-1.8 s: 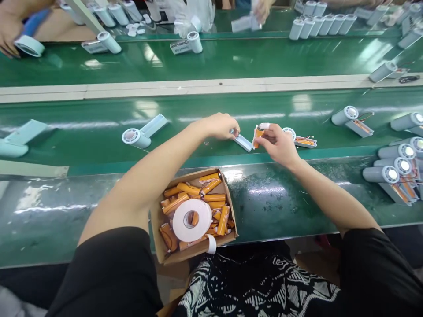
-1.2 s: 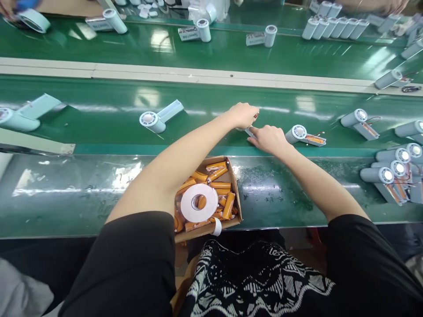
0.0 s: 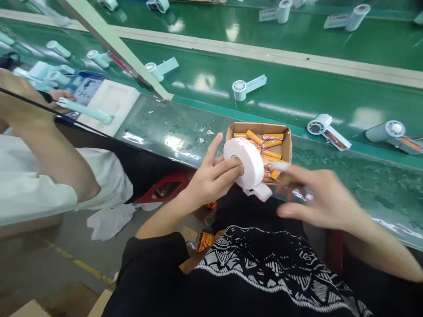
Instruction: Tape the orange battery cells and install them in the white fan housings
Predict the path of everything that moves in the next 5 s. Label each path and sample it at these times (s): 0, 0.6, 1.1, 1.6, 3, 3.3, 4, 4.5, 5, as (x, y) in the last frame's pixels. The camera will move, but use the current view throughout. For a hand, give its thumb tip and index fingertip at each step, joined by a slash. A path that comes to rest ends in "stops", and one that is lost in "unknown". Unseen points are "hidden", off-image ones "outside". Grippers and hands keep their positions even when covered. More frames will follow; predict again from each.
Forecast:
white tape roll: (243, 163) (229, 155) (249, 165) (262, 163) (257, 154) (257, 154) (257, 154) (253, 149) (231, 160)
white fan housing: (248, 86) (248, 86) (248, 86) (248, 86) (280, 103) (286, 101) (287, 97) (309, 102) (309, 102)
orange battery cell: hidden hidden (284, 146) (303, 163) (405, 124) (325, 76) (321, 92) (318, 107) (318, 107)
left hand: (236, 175)/(243, 173) (226, 170)/(234, 161) (236, 173)/(256, 171) (249, 169)/(267, 170) (270, 108)/(269, 106) (273, 105)/(273, 107) (282, 94)/(284, 90) (244, 162)/(256, 156) (230, 171)/(241, 166)

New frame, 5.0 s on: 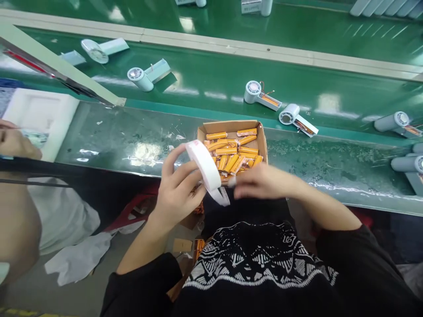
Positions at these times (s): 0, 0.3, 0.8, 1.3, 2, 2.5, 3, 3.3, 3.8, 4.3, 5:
white tape roll: (204, 166) (226, 172) (229, 166) (236, 161) (226, 152) stops
white fan housing: (149, 76) (149, 76) (149, 76) (149, 76) (149, 76) (149, 76) (209, 65) (248, 75) (248, 78) (256, 78) (263, 80)
orange battery cell: hidden hidden (264, 147) (265, 162) (333, 126) (323, 129) (350, 125) (279, 60) (258, 82) (262, 87) (267, 93)
left hand: (204, 177)/(214, 171) (216, 183)/(230, 180) (216, 176)/(234, 171) (228, 170)/(242, 164) (233, 166)/(233, 153) (202, 113)/(201, 106) (201, 84)/(202, 85) (233, 97)/(234, 101) (236, 97)/(241, 99) (241, 98)/(243, 99) (252, 90)/(252, 95)
right hand: (233, 189)/(235, 190) (246, 132)/(244, 136) (263, 151)/(262, 142) (257, 170)/(255, 147) (332, 130)/(338, 114) (318, 133)/(324, 119) (341, 133)/(358, 120) (272, 81)/(273, 68) (257, 93)/(255, 93) (257, 98)/(250, 93) (262, 103)/(257, 98)

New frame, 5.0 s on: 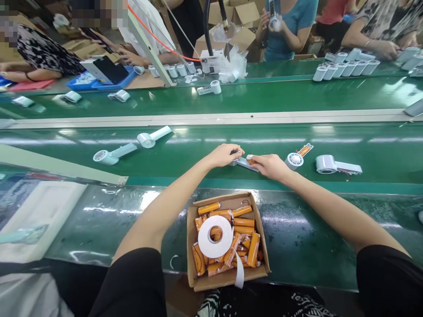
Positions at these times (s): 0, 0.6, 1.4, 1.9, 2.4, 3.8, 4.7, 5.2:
white tape roll: (215, 236) (215, 239) (197, 247) (215, 247) (225, 250) (230, 253) (222, 234) (222, 234)
white fan housing: (243, 162) (248, 162) (290, 164) stops
white fan housing: (153, 137) (153, 137) (153, 137) (153, 137) (153, 137) (153, 137) (189, 134) (228, 152)
orange battery cell: (252, 162) (255, 177) (267, 240) stops
orange battery cell: hidden hidden hidden hidden hidden outside (309, 226) hidden
left hand: (239, 155)/(241, 158) (227, 232)/(229, 216) (185, 277)/(193, 275) (201, 275)/(216, 268) (210, 275)/(226, 270) (254, 271)/(255, 265) (186, 134)/(183, 132) (214, 154)/(221, 154)
right hand: (251, 165)/(246, 160) (254, 173)/(250, 166) (235, 216)/(233, 211) (238, 238)/(241, 212) (241, 268)/(250, 259) (266, 282)/(253, 229) (312, 226)/(306, 207) unknown

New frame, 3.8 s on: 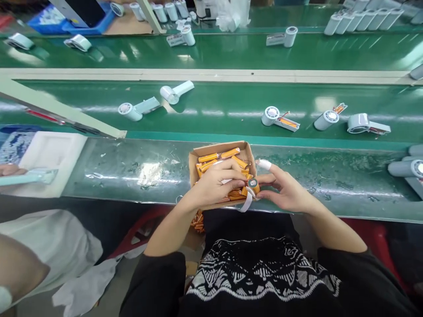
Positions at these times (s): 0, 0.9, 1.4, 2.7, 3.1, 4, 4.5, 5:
white tape roll: (228, 182) (222, 171) (222, 171) (222, 171) (224, 171) (193, 178) (200, 180) (215, 179)
white fan housing: (176, 92) (185, 82) (225, 102) (242, 113) (244, 109) (279, 111) stops
orange battery cell: (252, 185) (296, 160) hidden hidden hidden (258, 138) stops
left hand: (248, 180)/(249, 183) (184, 85)/(180, 84) (213, 110)/(221, 111) (240, 113)/(244, 113) (220, 186)/(224, 176) (198, 191)/(202, 181) (199, 193)/(207, 186) (207, 189)/(219, 179)
right hand: (257, 195)/(249, 159) (299, 169)/(297, 158) unknown

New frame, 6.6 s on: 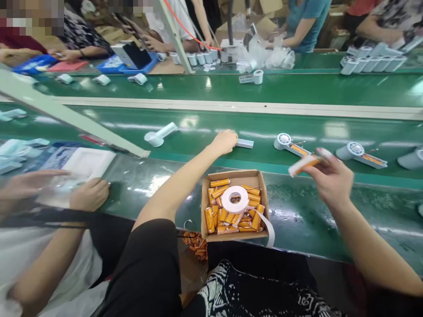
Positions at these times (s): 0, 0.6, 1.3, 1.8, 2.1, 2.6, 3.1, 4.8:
white tape roll: (235, 199) (235, 199) (235, 199) (235, 199) (235, 198) (202, 199) (222, 209) (245, 211)
white fan housing: hidden (248, 146) (246, 141) (254, 141) (308, 151) stops
orange battery cell: (305, 164) (255, 142) (281, 147) (303, 151) (319, 154) stops
orange battery cell: hidden hidden hidden hidden hidden hidden (251, 183) (339, 182)
right hand: (301, 168)/(310, 156) (253, 143)/(254, 145) (253, 147)/(253, 145) (257, 150)/(255, 147) (254, 185)/(259, 184) (245, 262)/(250, 255) (248, 182)/(246, 174) (328, 185)/(354, 169)

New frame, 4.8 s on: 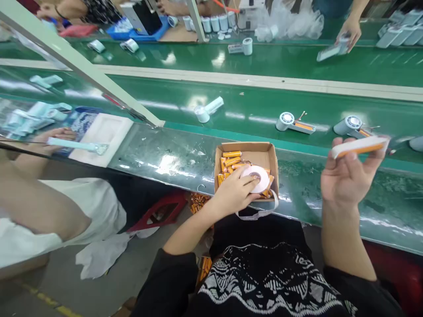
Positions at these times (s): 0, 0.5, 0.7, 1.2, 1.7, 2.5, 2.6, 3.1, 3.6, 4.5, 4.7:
white tape roll: (255, 179) (255, 182) (255, 182) (255, 182) (255, 182) (252, 177) (239, 170) (214, 167) (224, 172) (238, 178) (240, 180)
white fan housing: (208, 109) (208, 109) (225, 107) (261, 110) (263, 105) (268, 117) (272, 124) stops
orange battery cell: (359, 148) (330, 128) (320, 121) (298, 106) hidden hidden hidden (279, 126) stops
left hand: (262, 199)/(264, 185) (211, 102)/(206, 102) (224, 121)/(225, 113) (247, 122)/(247, 124) (252, 112)/(252, 114) (245, 188)/(252, 180) (244, 185)/(245, 175) (211, 177)/(217, 171) (219, 183)/(228, 175) (228, 186)/(242, 182) (231, 187)/(246, 184)

